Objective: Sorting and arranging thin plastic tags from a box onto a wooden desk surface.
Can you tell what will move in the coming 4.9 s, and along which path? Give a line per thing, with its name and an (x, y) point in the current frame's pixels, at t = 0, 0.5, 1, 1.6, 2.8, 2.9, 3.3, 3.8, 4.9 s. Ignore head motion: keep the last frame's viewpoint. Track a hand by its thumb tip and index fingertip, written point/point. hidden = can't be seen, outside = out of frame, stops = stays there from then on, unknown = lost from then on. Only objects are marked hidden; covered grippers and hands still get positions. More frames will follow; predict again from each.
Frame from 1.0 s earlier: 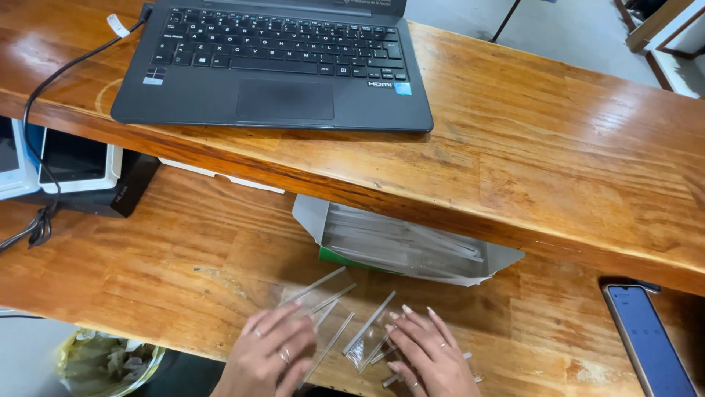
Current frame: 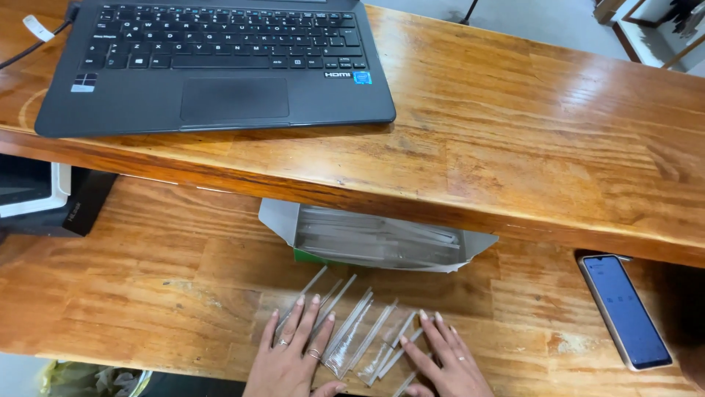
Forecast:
bunch of clear plastic tags: (314, 307) (312, 310) (307, 307) (319, 314) (322, 316) (323, 315) (328, 314) (307, 308) (327, 305)
bunch of clear plastic tags: (397, 347) (407, 341) (424, 321) (427, 309) (415, 319) (416, 319) (413, 318) (433, 312) (418, 307)
clear plastic tag: (358, 334) (358, 334) (367, 336) (372, 327) (363, 331) stops
left hand: (347, 385)/(331, 315) outside/(354, 349) (341, 386)/(323, 319) (363, 396)/(359, 340) (341, 390)/(325, 327) (334, 370)/(316, 325) (343, 343)/(311, 281) (308, 321)/(300, 311) (315, 313)/(313, 299)
right hand: (403, 394)/(403, 336) outside/(384, 353) outside/(352, 350) (380, 381)/(390, 328) (413, 364)/(427, 321) (427, 351)/(443, 320) (403, 330)/(440, 296) (444, 314)/(449, 312) (431, 324)/(440, 311)

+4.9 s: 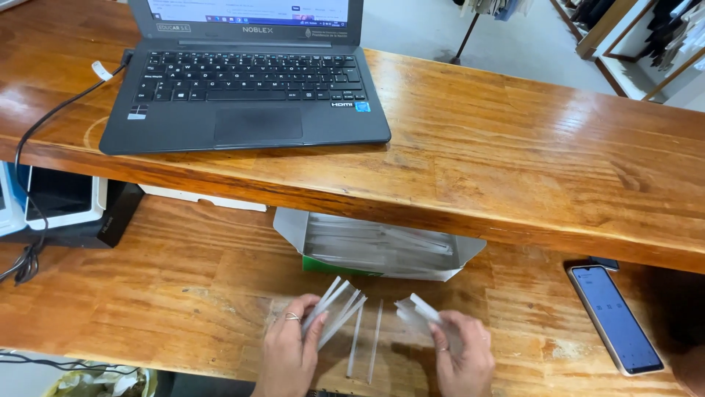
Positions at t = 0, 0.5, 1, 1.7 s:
bunch of clear plastic tags: (335, 309) (355, 242) hidden hidden
bunch of clear plastic tags: (419, 312) (399, 246) hidden hidden
clear plastic tag: (366, 340) (366, 340) (366, 340) (406, 292)
left hand: (324, 316)/(322, 304) (352, 245)/(361, 232) (355, 274)/(354, 263) (351, 284)/(346, 270)
right hand: (431, 327)/(439, 316) (410, 253)/(407, 242) (418, 285)/(420, 279) (429, 302)/(418, 285)

